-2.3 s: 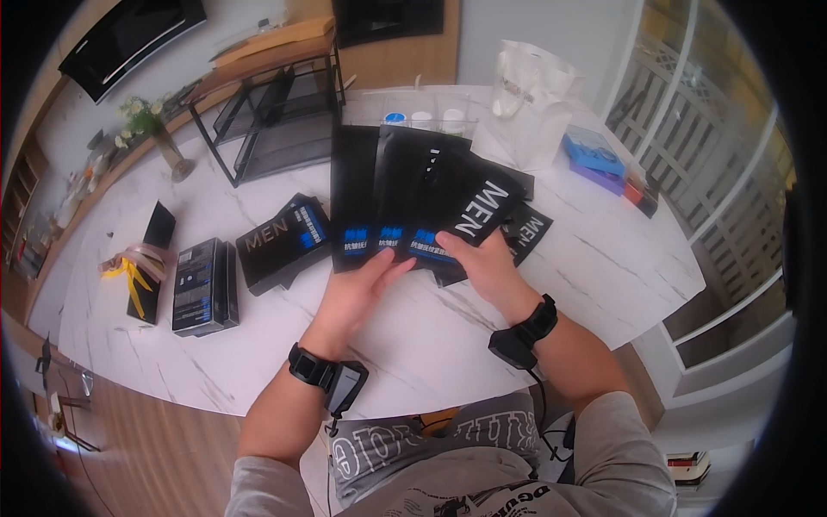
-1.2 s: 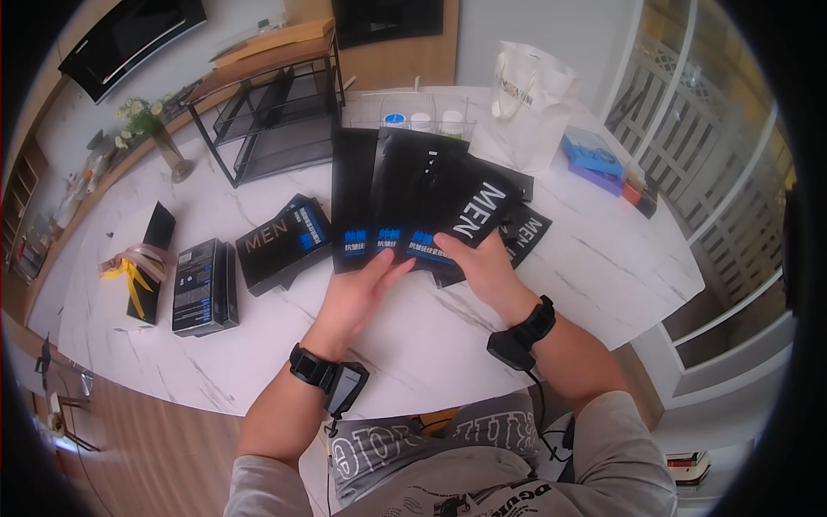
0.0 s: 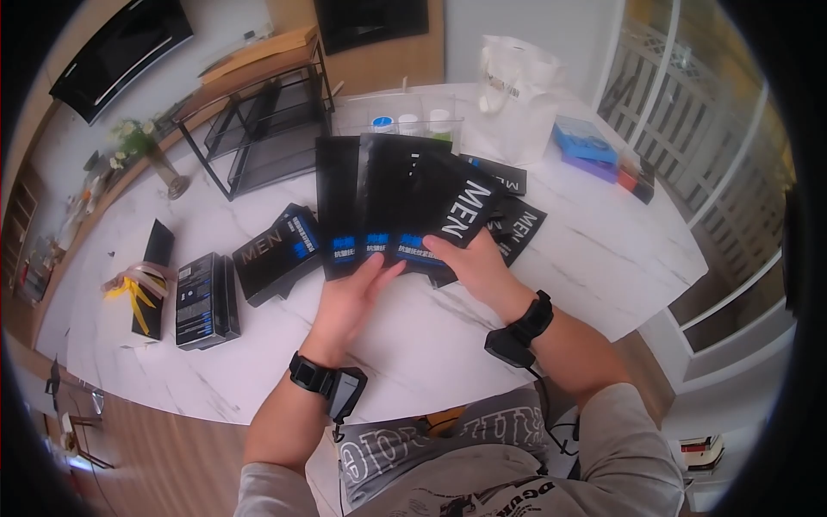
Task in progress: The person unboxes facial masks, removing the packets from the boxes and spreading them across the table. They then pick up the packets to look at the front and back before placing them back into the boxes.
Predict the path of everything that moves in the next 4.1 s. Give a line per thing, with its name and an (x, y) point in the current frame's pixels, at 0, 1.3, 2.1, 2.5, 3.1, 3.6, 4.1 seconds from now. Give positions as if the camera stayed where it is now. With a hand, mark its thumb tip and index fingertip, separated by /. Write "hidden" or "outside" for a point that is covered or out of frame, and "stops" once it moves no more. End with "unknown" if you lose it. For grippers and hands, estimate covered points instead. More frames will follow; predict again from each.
bunch of black MEN mask packets: (403, 207) (408, 211) (401, 234) (385, 236) (391, 256) (396, 255) (399, 245)
left hand: (376, 257)/(383, 236) (387, 262)/(394, 242) (371, 267)/(380, 255) (370, 260)/(365, 236) (378, 273)/(382, 261) (379, 270)/(381, 248) (362, 253)/(384, 255)
right hand: (428, 241)/(425, 218) (437, 231)/(428, 221) (426, 246)/(421, 239) (416, 261)/(415, 249) (424, 259)/(414, 246) (425, 262)/(413, 247) (425, 253)/(420, 218)

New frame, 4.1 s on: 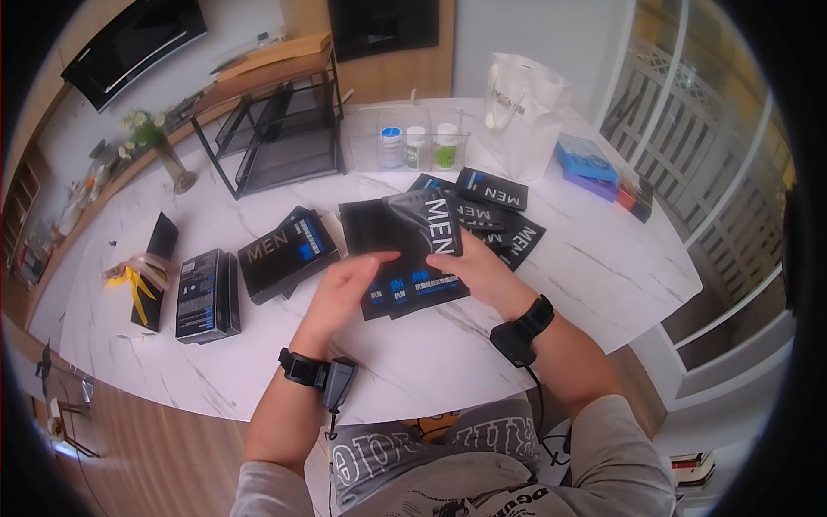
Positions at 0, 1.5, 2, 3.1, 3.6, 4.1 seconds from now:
left hand: (370, 256)/(390, 260) (317, 228)/(382, 245) (314, 229)/(382, 245) (373, 256)/(368, 220) (386, 270)/(393, 258) (386, 270)/(388, 260)
right hand: (430, 260)/(426, 226) (461, 217)/(420, 238) (462, 218)/(421, 240) (432, 260)/(417, 247) (432, 267)/(418, 246) (432, 260)/(416, 247)

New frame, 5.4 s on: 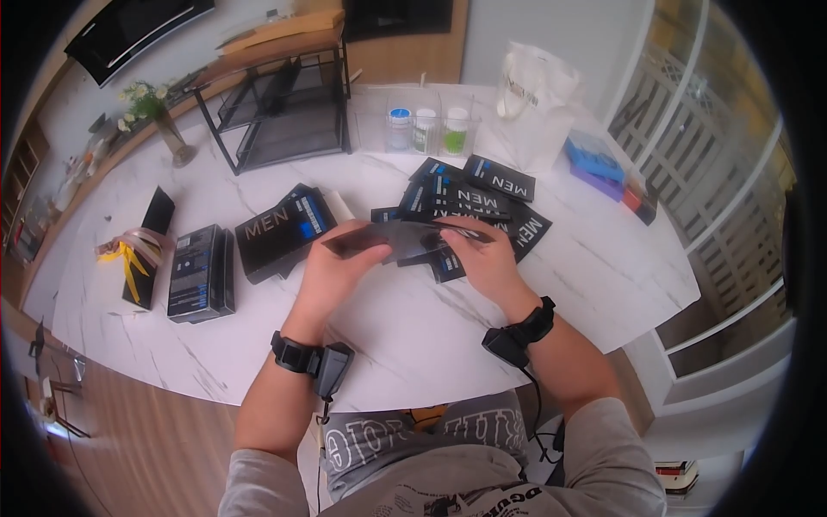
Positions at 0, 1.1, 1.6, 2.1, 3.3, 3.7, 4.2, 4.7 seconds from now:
bunch of black MEN mask packets: (404, 238) (425, 232) (395, 214) (414, 227) (409, 224) (414, 224) stops
left hand: (386, 249)/(379, 235) (397, 253)/(390, 215) (389, 243)/(397, 232) (382, 240)/(393, 235) (383, 247)/(375, 207) (381, 244)/(380, 201) (387, 252)/(403, 234) (393, 256)/(396, 211)
right hand: (444, 232)/(435, 221) (441, 228)/(438, 223) (426, 253)/(425, 222) (439, 234)/(430, 220) (441, 233)/(431, 219) unknown

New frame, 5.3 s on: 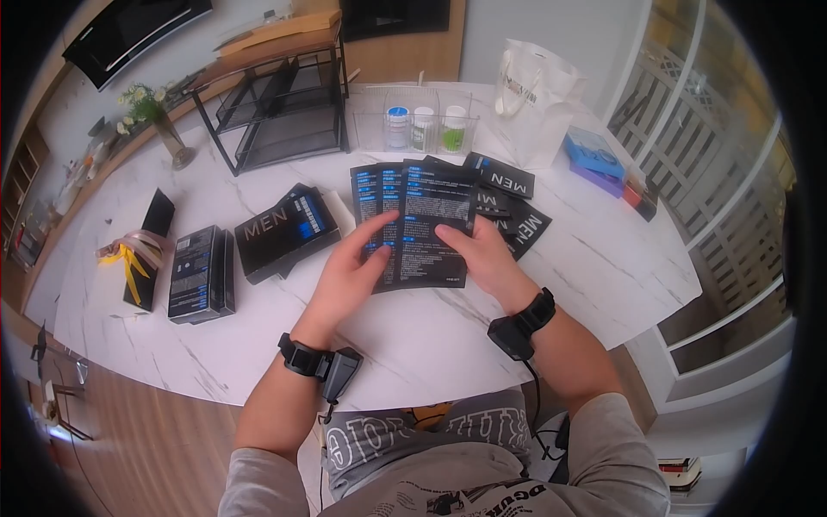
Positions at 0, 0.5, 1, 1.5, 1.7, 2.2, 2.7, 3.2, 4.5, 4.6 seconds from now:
bunch of black MEN mask packets: (413, 224) (413, 225) (412, 237) (409, 243) (409, 241) (403, 222) (407, 219) (405, 240) (430, 234) (427, 226)
left hand: (389, 251)/(398, 215) (389, 252)/(404, 230) (384, 245)/(400, 237) (344, 212)/(391, 232) (339, 210)/(391, 231) (383, 245)/(395, 240) (379, 243)/(377, 219) (401, 270)/(405, 250) (422, 298)/(398, 210) (416, 282)/(383, 204)
right hand: (442, 227)/(430, 215) (440, 230)/(430, 218) (447, 222)/(442, 193) (462, 211)/(437, 222) (462, 210)/(438, 223) (436, 237)/(440, 190) (437, 232)/(434, 210) (425, 252)/(416, 231) (426, 267)/(418, 218) (422, 282)/(406, 237)

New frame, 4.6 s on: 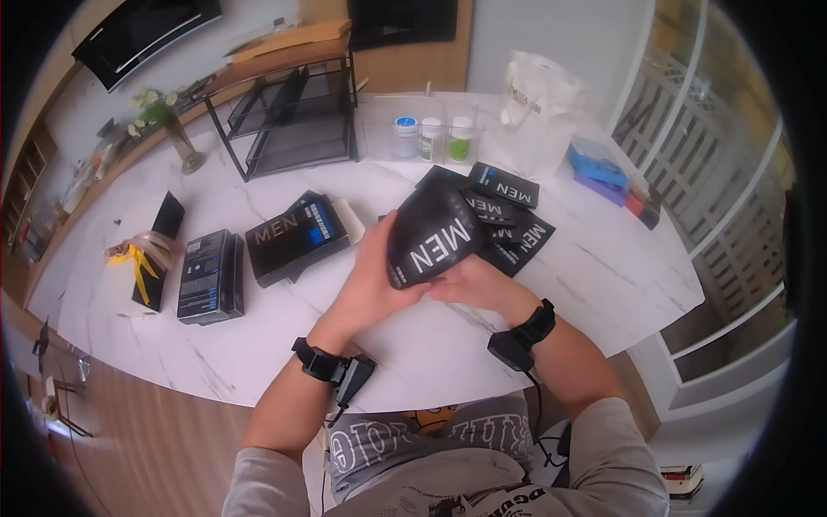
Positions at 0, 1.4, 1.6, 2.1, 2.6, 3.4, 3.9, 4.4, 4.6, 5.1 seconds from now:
bunch of black MEN mask packets: (434, 234) (447, 221) (451, 215) (459, 210) (443, 218) hidden hidden hidden hidden hidden
open black MEN mask box: (296, 237) (302, 233) (321, 227) (374, 240) (383, 243) (292, 216) (300, 226) (291, 231) stops
bunch of black MEN mask packets: hidden hidden hidden hidden (488, 209) (488, 209) (464, 210) (451, 198) (445, 195) (392, 243)
left hand: (422, 288)/(392, 212) (292, 277)/(283, 212) (309, 281)/(312, 202) (361, 296)/(370, 216) (368, 297)/(374, 219) (293, 264)/(279, 208) (311, 236)/(301, 201) (380, 266)/(383, 262) (379, 257)/(384, 261) (379, 257)/(388, 248)
right hand: (429, 288)/(413, 245) (461, 226)/(453, 231) (467, 221)/(461, 226) (457, 229)/(449, 234) (447, 238)/(450, 248) (466, 220)/(461, 223) (471, 225)/(483, 206) (481, 222)/(480, 215) (477, 209)/(479, 205) (453, 221)/(444, 201)

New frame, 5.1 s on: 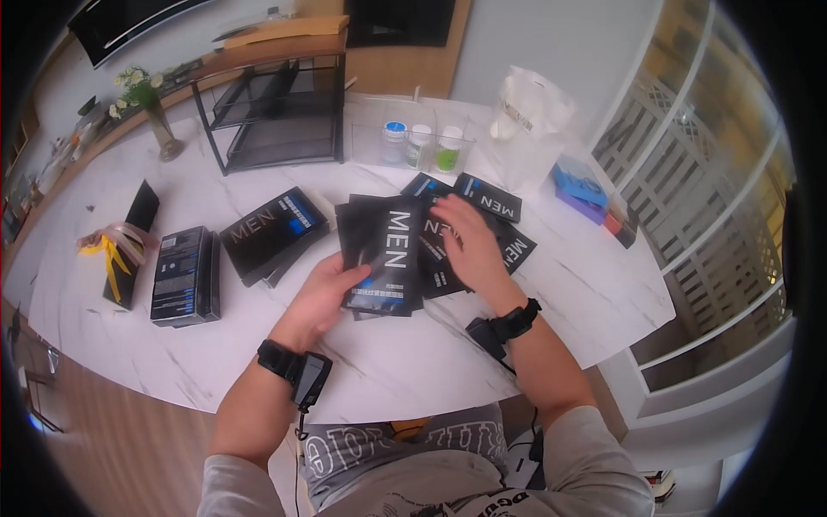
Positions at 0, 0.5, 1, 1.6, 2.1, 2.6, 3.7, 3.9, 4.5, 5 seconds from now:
bunch of black MEN mask packets: (381, 253) (362, 240) (392, 257) (395, 242) (404, 230) (396, 223) (394, 221) stops
left hand: (368, 267)/(376, 257) (353, 250)/(361, 242) (364, 256)/(379, 251) (369, 267)/(377, 255) (372, 270)/(381, 271) (371, 275)/(383, 266) (366, 271)/(374, 254) (365, 266)/(374, 253) (366, 264)/(371, 248) (363, 264)/(367, 245)
right hand: (443, 234)/(435, 213) (477, 219)/(477, 213) (453, 250)/(424, 239) (413, 266)/(410, 244) (426, 252)/(423, 236) (421, 259)/(422, 239) (425, 251)/(426, 234) (425, 252)/(428, 235) (421, 255)/(422, 247) (425, 249)/(425, 243)

